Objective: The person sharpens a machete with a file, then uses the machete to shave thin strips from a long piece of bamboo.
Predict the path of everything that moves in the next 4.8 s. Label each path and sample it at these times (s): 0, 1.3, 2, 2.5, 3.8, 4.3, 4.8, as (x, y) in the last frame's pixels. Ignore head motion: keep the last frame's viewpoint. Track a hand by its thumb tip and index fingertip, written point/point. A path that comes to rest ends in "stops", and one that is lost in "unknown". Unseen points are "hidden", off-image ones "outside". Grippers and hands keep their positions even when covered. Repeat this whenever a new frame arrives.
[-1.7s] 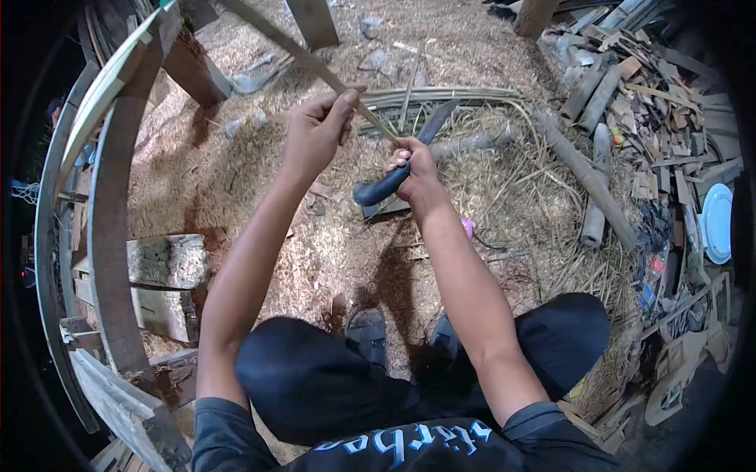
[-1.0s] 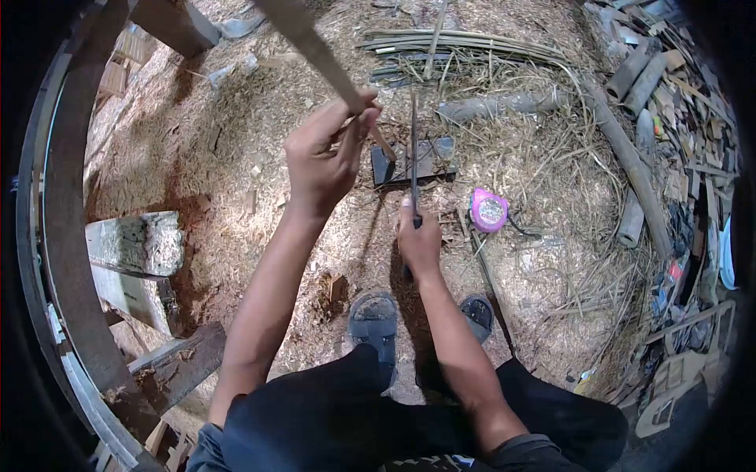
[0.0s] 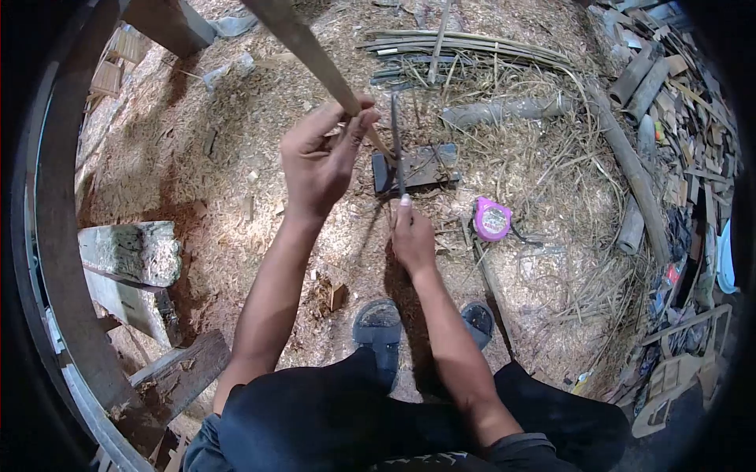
long bamboo strip: (344, 98) (326, 133) (310, 140) (319, 141) (310, 148) (305, 155) (297, 160)
machete with black handle: (400, 177) (401, 179) (402, 184) (397, 184) (390, 180) (379, 172) (377, 178)
left hand: (365, 115)/(366, 101) (355, 149)/(364, 134) (341, 150)/(350, 142) (351, 155)/(355, 144) (342, 158)/(343, 147) (343, 163)/(344, 152) (329, 163)/(330, 155)
right hand: (401, 198)/(394, 224) (405, 202)/(396, 225) (404, 207)/(400, 230) (400, 210)/(392, 235) (394, 208)/(387, 221) (382, 206)/(371, 217) (382, 202)/(376, 229)

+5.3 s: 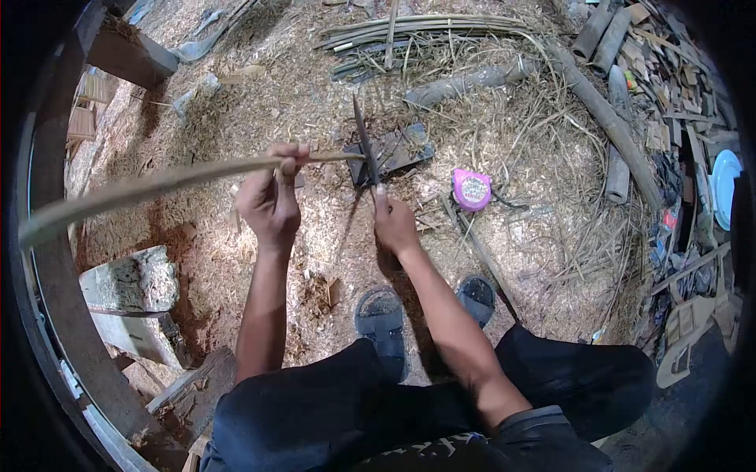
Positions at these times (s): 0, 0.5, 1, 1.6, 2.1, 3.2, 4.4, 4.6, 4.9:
long bamboo strip: (262, 163) (263, 160) (267, 147) (263, 143) (270, 150) (265, 156) (267, 139) (266, 142) (271, 148)
machete with black handle: (372, 165) (372, 166) (350, 165) (369, 177) (365, 173) (375, 171) (363, 179) (346, 184) (367, 176)
left hand: (291, 159)/(295, 149) (289, 156)/(295, 144) (297, 145)/(297, 136) (295, 143)/(294, 138) (301, 151)/(301, 141) (288, 154)/(292, 138) (296, 139)/(296, 131) (296, 142)/(296, 134) (305, 147)/(303, 142)
right hand: (371, 191)/(373, 216) (377, 195)/(380, 221) (356, 191)/(352, 212) (369, 199)/(368, 218) (365, 198)/(365, 225) (377, 196)/(373, 223) (368, 201)/(365, 227) (352, 199)/(351, 232) (370, 200)/(369, 220)

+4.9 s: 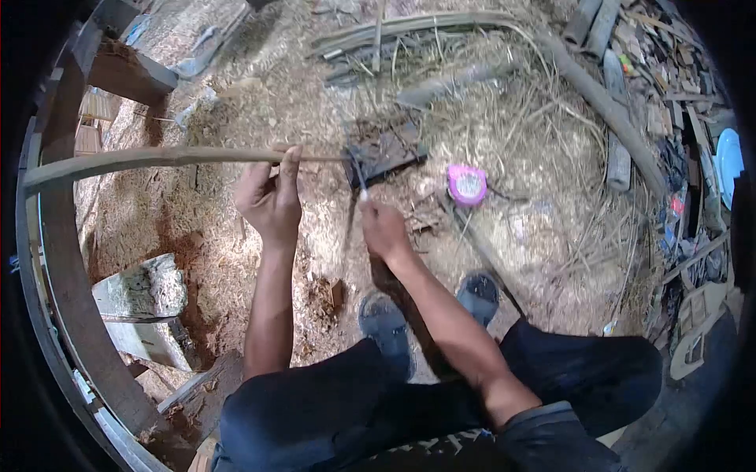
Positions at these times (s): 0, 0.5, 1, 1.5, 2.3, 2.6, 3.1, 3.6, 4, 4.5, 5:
long bamboo strip: (260, 156) (265, 167) (262, 176) (258, 174) (252, 148) (267, 142) (283, 87) (283, 67) (267, 77) (262, 113) (235, 181)
machete with black handle: (359, 177) (334, 169) (322, 170) (367, 171) (360, 176) (346, 166) (374, 131) (344, 101) (340, 112) (356, 154) (359, 166)
left hand: (291, 153)/(289, 148) (301, 160)/(296, 153) (288, 167)/(289, 160) (285, 165)/(287, 157) (286, 146)/(284, 139) (299, 144)/(297, 138) (303, 97)/(292, 101) (312, 78)/(286, 86) (166, 5)/(210, 0) outside/(217, 35) (156, 3)/(205, 73)
right hand: (362, 200)/(364, 220) (345, 197)/(352, 232) (337, 201)/(344, 228) (369, 196)/(371, 223) (364, 197)/(363, 229) (356, 192)/(358, 223) (354, 179)/(366, 183) (328, 138)/(336, 137) (328, 147)/(344, 143) (364, 183)/(363, 184) (364, 194)/(367, 155)

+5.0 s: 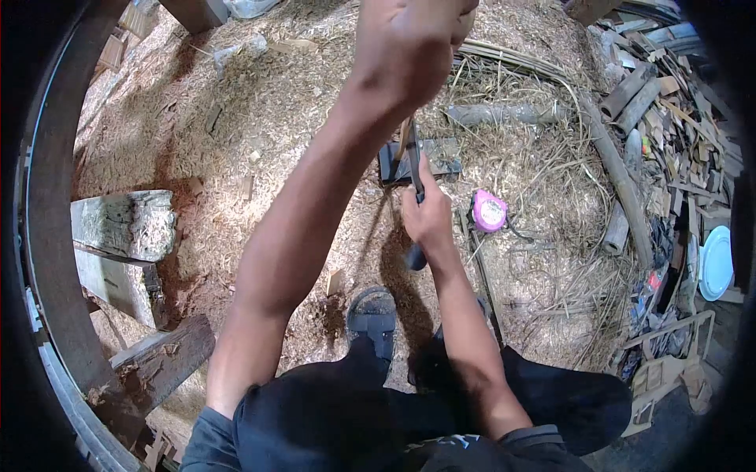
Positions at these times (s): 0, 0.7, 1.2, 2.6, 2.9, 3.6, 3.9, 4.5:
long bamboo strip: (405, 125) (410, 85) (400, 126) (423, 149) (425, 123) (424, 129) (413, 90) (432, 122)
machete with black handle: (415, 163) (406, 174) (409, 170) (410, 182) (409, 178) (406, 176) (410, 174) (416, 163)
left hand: outside/(444, 5) outside outside/(405, 15) outside/(398, 8) outside/(407, 0) outside outside outside/(450, 7)
right hand: (412, 191)/(424, 155) (404, 197)/(420, 169) (405, 193)/(419, 161) (406, 206)/(422, 176) (404, 206)/(418, 179) (398, 210)/(417, 181) (405, 201)/(419, 175) (410, 192)/(426, 160)

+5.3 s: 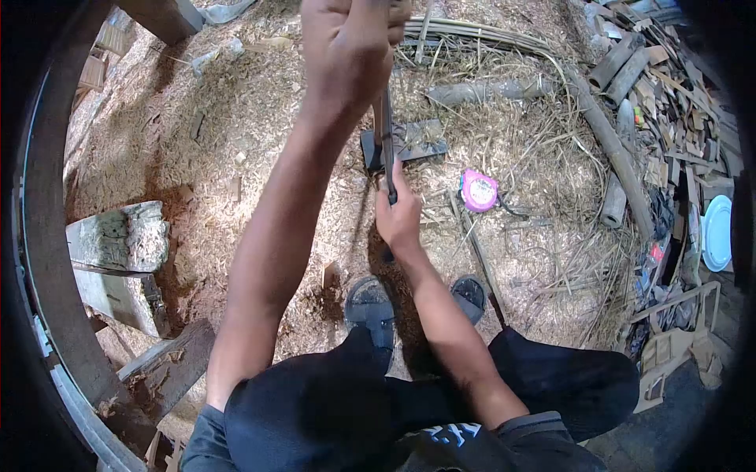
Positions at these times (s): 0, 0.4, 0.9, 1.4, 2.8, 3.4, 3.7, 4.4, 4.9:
long bamboo strip: (377, 109) (372, 49) (377, 21) outside hidden outside outside outside outside
machete with black handle: (389, 163) (397, 154) (426, 91) (542, 7) outside (493, 25) (505, 28) outside outside
left hand: outside (369, 51)/(396, 49) (377, 8)/(394, 13) unknown
right hand: (383, 191)/(399, 160) (392, 186)/(407, 162) (395, 122)/(403, 114) (484, 18)/(493, 9) (642, 68)/(641, 49) (602, 54)/(600, 49) (601, 53)/(603, 57) (598, 20)/(597, 27) (587, 53)/(595, 62)

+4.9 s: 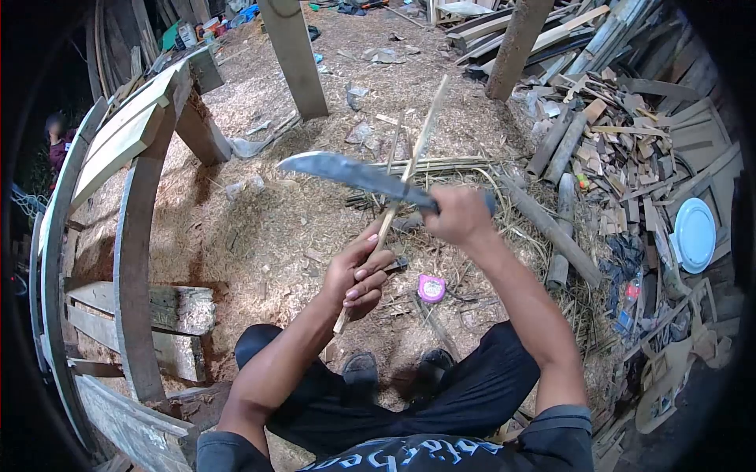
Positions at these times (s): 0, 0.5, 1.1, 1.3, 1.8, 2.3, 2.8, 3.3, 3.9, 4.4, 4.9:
long bamboo strip: (403, 183) (410, 186) (418, 190) (408, 186) (400, 181) (395, 183) (408, 190) (399, 177) (413, 189) (412, 191) (399, 195)
machete with black handle: (387, 185) (397, 183) (418, 162) (387, 208) (382, 205) (371, 211) (419, 158) (384, 181) (410, 162) (418, 161) (396, 180)
left hand: (371, 239)/(392, 216) (375, 245)/(391, 220) (376, 246)/(393, 222) (382, 242)/(395, 219) (371, 248)/(378, 222) (372, 242)/(384, 219) (382, 247)/(393, 220) (372, 239)/(382, 214) (384, 250)/(399, 224) (379, 249)/(403, 227) (373, 239)/(391, 214)
right hand: (430, 208)/(436, 210) (433, 204)/(440, 205) (455, 183)/(459, 189) (427, 213)/(430, 217) (425, 210)/(428, 213) (417, 223)/(421, 223) (446, 191)/(450, 195) (427, 205)/(433, 207) (447, 193)/(450, 198) (419, 196)/(420, 203) (406, 213)/(411, 213)

